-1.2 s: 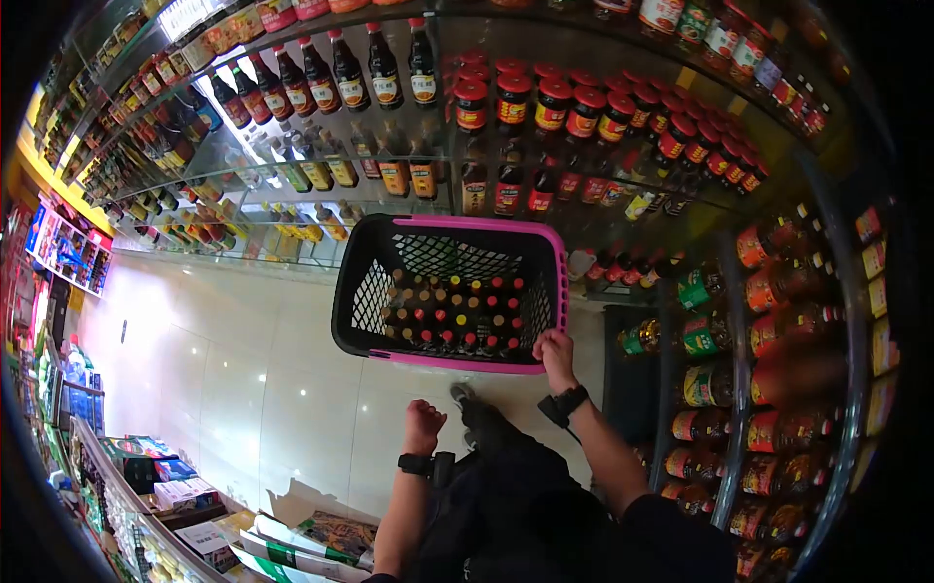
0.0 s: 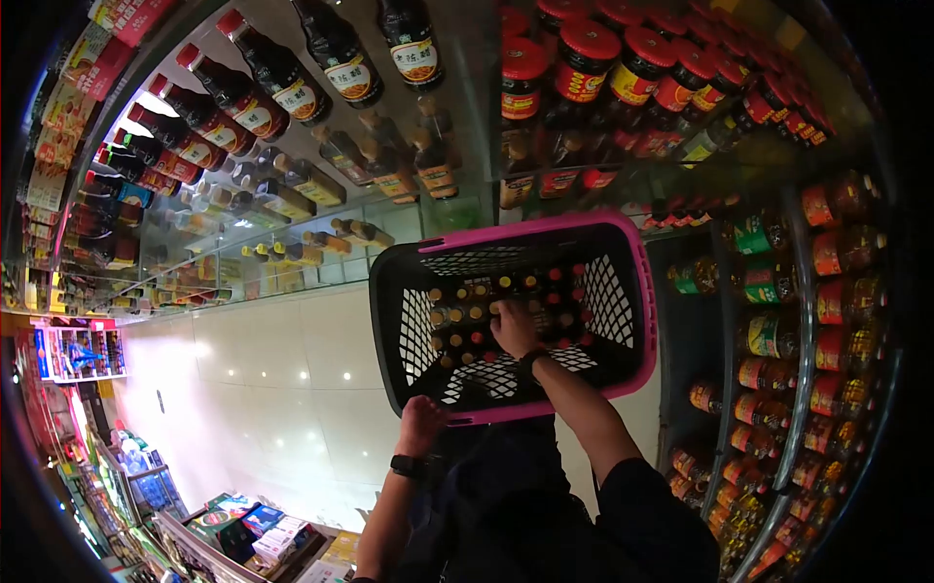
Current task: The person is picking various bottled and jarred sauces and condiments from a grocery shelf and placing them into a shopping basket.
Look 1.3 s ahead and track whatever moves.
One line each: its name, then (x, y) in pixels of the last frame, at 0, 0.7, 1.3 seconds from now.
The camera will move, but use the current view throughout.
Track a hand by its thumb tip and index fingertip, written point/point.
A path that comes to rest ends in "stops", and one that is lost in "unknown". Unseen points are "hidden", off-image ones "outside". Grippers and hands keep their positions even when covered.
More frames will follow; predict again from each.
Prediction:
small sauce bottle with gold cap: (498, 310) (466, 284) (460, 322)
left hand: (422, 393)/(426, 399) (399, 387)/(402, 393) (417, 365)/(419, 370)
right hand: (496, 316)/(499, 302) (469, 305)/(471, 303) (477, 334)/(484, 331)

